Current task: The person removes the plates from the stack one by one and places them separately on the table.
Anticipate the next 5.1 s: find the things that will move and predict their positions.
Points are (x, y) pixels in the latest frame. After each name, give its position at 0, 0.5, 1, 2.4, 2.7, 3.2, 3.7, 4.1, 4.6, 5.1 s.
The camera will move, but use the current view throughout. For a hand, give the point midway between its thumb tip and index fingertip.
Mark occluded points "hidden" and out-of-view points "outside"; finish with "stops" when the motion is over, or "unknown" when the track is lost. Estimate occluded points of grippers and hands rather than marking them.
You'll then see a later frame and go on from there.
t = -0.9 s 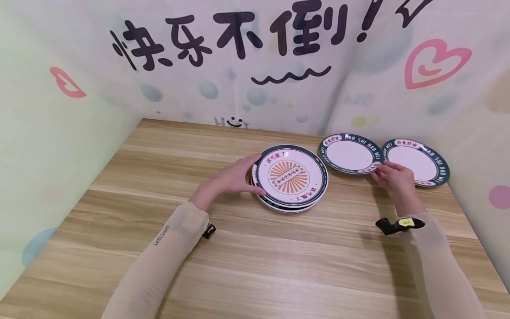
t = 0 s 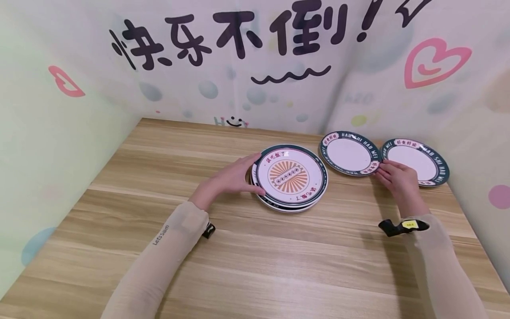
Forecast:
white plate with orange sunburst: (288, 176) (288, 176) (288, 176) (288, 176) (288, 176) (288, 176) (288, 176) (289, 175) (294, 174) (302, 175)
right hand: (379, 159) (381, 158) (375, 158) (346, 159) (338, 161) (326, 165) (319, 168) (320, 169) (322, 166) (329, 163)

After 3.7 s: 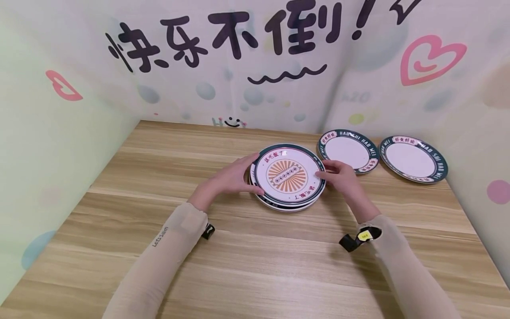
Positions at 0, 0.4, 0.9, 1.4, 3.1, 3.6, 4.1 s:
white plate with orange sunburst: (287, 175) (288, 175) (292, 173) (300, 174) (372, 177) (385, 185) (398, 192)
right hand: (317, 167) (318, 167) (321, 165) (327, 162) (402, 171) unknown

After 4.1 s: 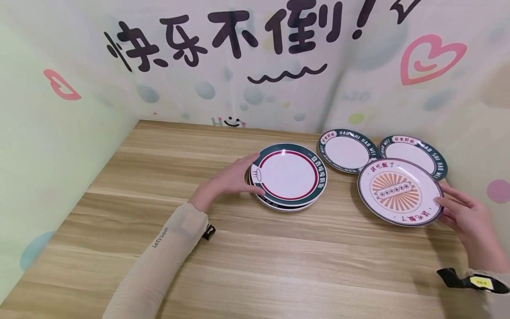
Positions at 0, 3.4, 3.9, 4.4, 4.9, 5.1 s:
white plate with orange sunburst: (398, 191) (443, 218) stops
right hand: (432, 190) (472, 199) (439, 184) (407, 176) (377, 169) (366, 168)

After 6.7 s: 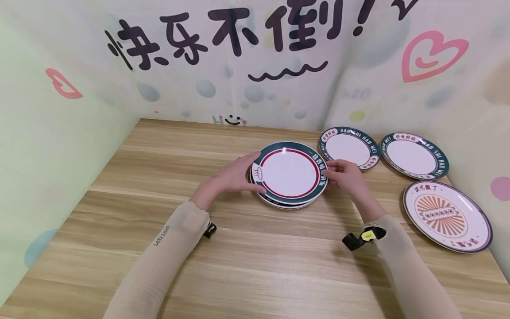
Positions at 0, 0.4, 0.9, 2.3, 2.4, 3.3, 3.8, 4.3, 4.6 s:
teal-rimmed plate with red ring: (289, 172) (293, 172) (308, 167) (371, 199) (369, 200) (365, 205) stops
right hand: (322, 167) (326, 167) (343, 163) (404, 192) (403, 193) (393, 191) (387, 186) (380, 173) (364, 167)

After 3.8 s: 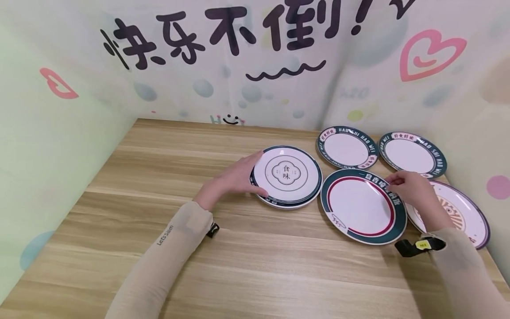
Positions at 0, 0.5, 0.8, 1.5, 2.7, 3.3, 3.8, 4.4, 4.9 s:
right hand: (386, 185) (378, 172) (362, 167) (326, 166) (309, 178) (309, 177) unknown

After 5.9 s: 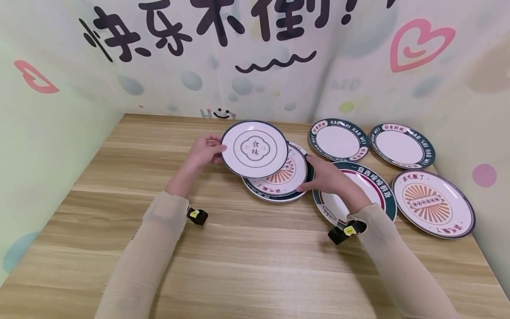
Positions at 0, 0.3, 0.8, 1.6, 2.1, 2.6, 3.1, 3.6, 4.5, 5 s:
white plate with flower-shaped emblem: (255, 148) (250, 145) (243, 138) (230, 132) (225, 132) stops
left hand: (224, 144) (220, 142) (212, 137) (201, 134) (198, 136) (198, 138) (198, 139) (198, 138) (196, 138) (191, 136)

